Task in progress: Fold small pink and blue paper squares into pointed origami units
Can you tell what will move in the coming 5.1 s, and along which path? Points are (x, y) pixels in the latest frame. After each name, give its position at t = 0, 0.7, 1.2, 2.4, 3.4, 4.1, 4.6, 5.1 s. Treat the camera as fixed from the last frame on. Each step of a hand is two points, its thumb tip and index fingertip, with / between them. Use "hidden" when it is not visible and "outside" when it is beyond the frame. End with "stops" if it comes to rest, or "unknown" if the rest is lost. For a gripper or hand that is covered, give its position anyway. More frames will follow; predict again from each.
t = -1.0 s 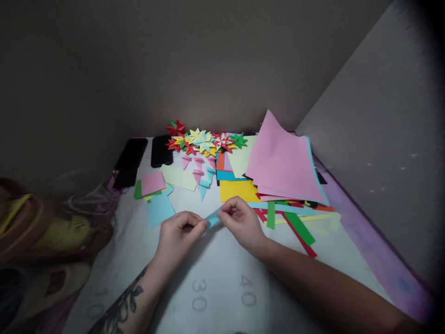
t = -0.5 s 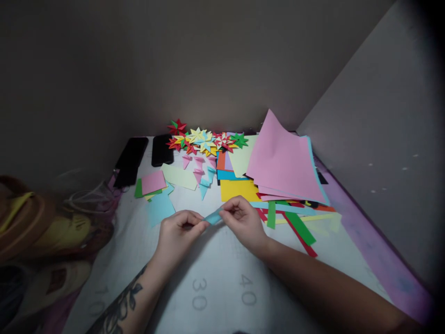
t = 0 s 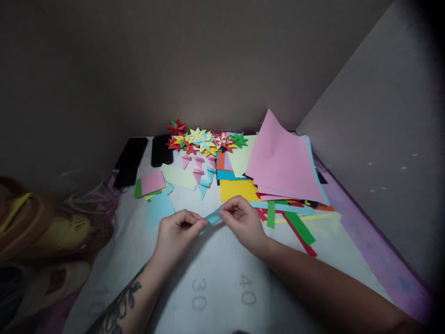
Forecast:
light blue folded paper: (213, 218) (211, 209) (211, 210) (212, 213) (208, 219) stops
left hand: (205, 222)/(199, 230) (201, 214)/(195, 216) (207, 220)/(200, 210) (194, 211)/(191, 199) (199, 230)/(208, 233) (199, 234)/(206, 238) (203, 236)/(212, 233) (203, 238)/(208, 238)
right hand: (221, 211)/(225, 210) (213, 216)/(218, 200) (213, 216)/(223, 221) (233, 199)/(223, 209) (219, 224)/(214, 230) (216, 217)/(216, 221) (215, 217)/(215, 221) (225, 211)/(223, 211)

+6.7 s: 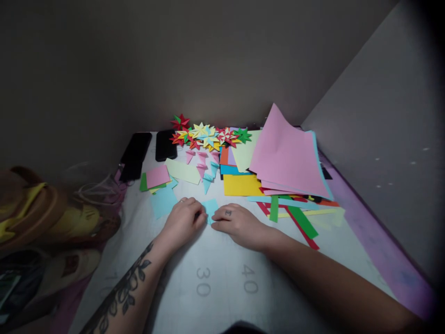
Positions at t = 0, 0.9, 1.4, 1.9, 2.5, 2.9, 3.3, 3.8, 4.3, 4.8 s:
light blue folded paper: (210, 210) (211, 209) (208, 209) (207, 212) (220, 225) (213, 214) (211, 203) (210, 208) (212, 213) (212, 212)
left hand: (204, 213)/(203, 219) (205, 212)/(203, 217) (197, 211)/(197, 211) (197, 212)/(196, 211) (213, 216)/(207, 215) (206, 209)/(208, 207) (208, 215)/(212, 208) (207, 221)/(213, 220) (208, 233)/(214, 235) (209, 222)/(208, 232)
right hand: (219, 225)/(211, 228) (220, 224)/(210, 226) (220, 230)/(200, 219) (224, 219)/(213, 222) (222, 212)/(217, 216) (217, 222)/(212, 208) (221, 210)/(215, 211) (218, 214)/(215, 217) (218, 218)/(218, 221) (218, 209)/(219, 214)

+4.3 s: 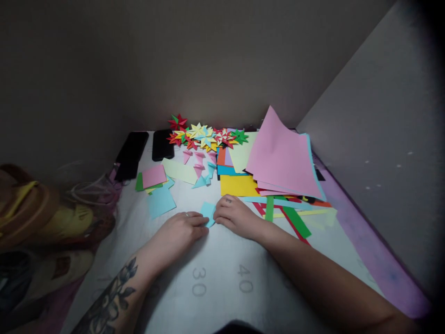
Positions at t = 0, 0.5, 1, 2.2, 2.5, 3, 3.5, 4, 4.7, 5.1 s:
left hand: (204, 233)/(210, 235) (206, 222)/(205, 232) (205, 222)/(205, 230) (210, 241)/(205, 241) (192, 215)/(192, 195) (196, 225)/(204, 211) (207, 228)/(210, 226) (202, 217)/(204, 222) (204, 212)/(202, 217) (203, 211)/(202, 215)
right hand: (214, 219)/(215, 222) (214, 209)/(216, 214) (214, 209)/(216, 213) (221, 216)/(212, 218) (221, 221)/(208, 224) (214, 221)/(201, 220) (221, 221)/(210, 226) (220, 228)/(211, 231) stops

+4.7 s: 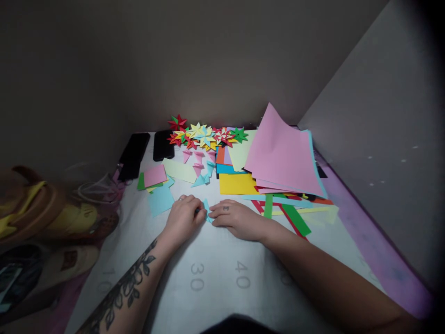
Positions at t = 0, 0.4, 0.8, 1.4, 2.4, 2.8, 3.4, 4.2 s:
left hand: (202, 210)/(201, 214) (202, 209)/(201, 213) (203, 209)/(202, 212) (197, 206)/(198, 208) (198, 209)/(200, 211) (201, 210)/(202, 211) (207, 211)/(201, 203) (194, 214)/(202, 214)
right hand: (220, 222)/(212, 228) (219, 223)/(210, 227) (221, 222)/(211, 227) (220, 222)/(208, 226) (219, 213)/(211, 210) (215, 210)/(219, 216) (212, 214)/(215, 220) (215, 215)/(212, 217)

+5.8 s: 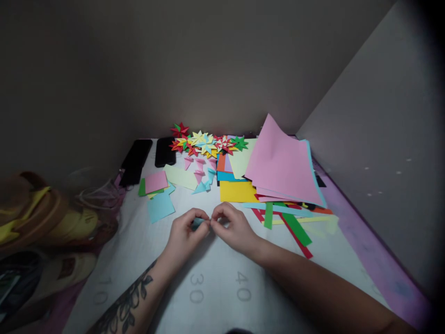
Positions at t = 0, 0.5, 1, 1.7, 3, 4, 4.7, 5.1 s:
light blue folded paper: (200, 222) (205, 217) (207, 220) (206, 221) (203, 219) (207, 218) (208, 220) (211, 214)
left hand: (206, 222)/(207, 222) (201, 214)/(196, 213) (208, 226)/(209, 215) (209, 225)/(210, 217) (208, 222)/(207, 213) (206, 221)/(206, 213) (206, 220)/(207, 217) (202, 221)/(208, 211)
right hand: (215, 222)/(214, 221) (221, 215)/(211, 217) (213, 218)/(209, 218) (215, 217)/(214, 220) (212, 223)/(206, 227) (216, 213)/(224, 208) (213, 216)/(215, 216) (218, 215)/(212, 216)

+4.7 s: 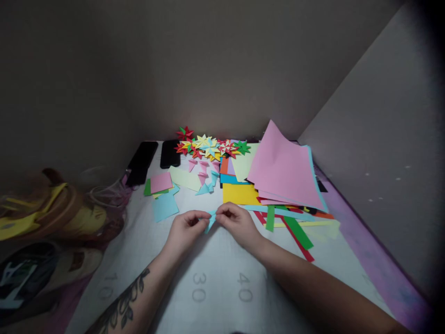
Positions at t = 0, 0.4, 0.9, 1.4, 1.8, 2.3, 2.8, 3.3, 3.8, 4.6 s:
light blue folded paper: (211, 220) (214, 215) (213, 210) (214, 210) (216, 208) (209, 214) (210, 217) (210, 220) (213, 218) (214, 221)
left hand: (209, 220)/(210, 218) (205, 221)/(211, 211) (207, 219)/(209, 215) (206, 219)/(208, 217) (211, 217)/(202, 219) (209, 215)/(205, 212) (211, 218)/(208, 215) (210, 217)/(205, 205) (208, 215)/(205, 216) (208, 220)/(209, 223)
right hand: (217, 216)/(218, 216) (221, 216)/(215, 216) (220, 215)/(217, 215) (222, 215)/(217, 215) (219, 212)/(226, 211) (216, 223)/(219, 214) (216, 217)/(217, 219) (216, 217)/(216, 216) (208, 232)/(210, 207) (215, 219)/(212, 221)

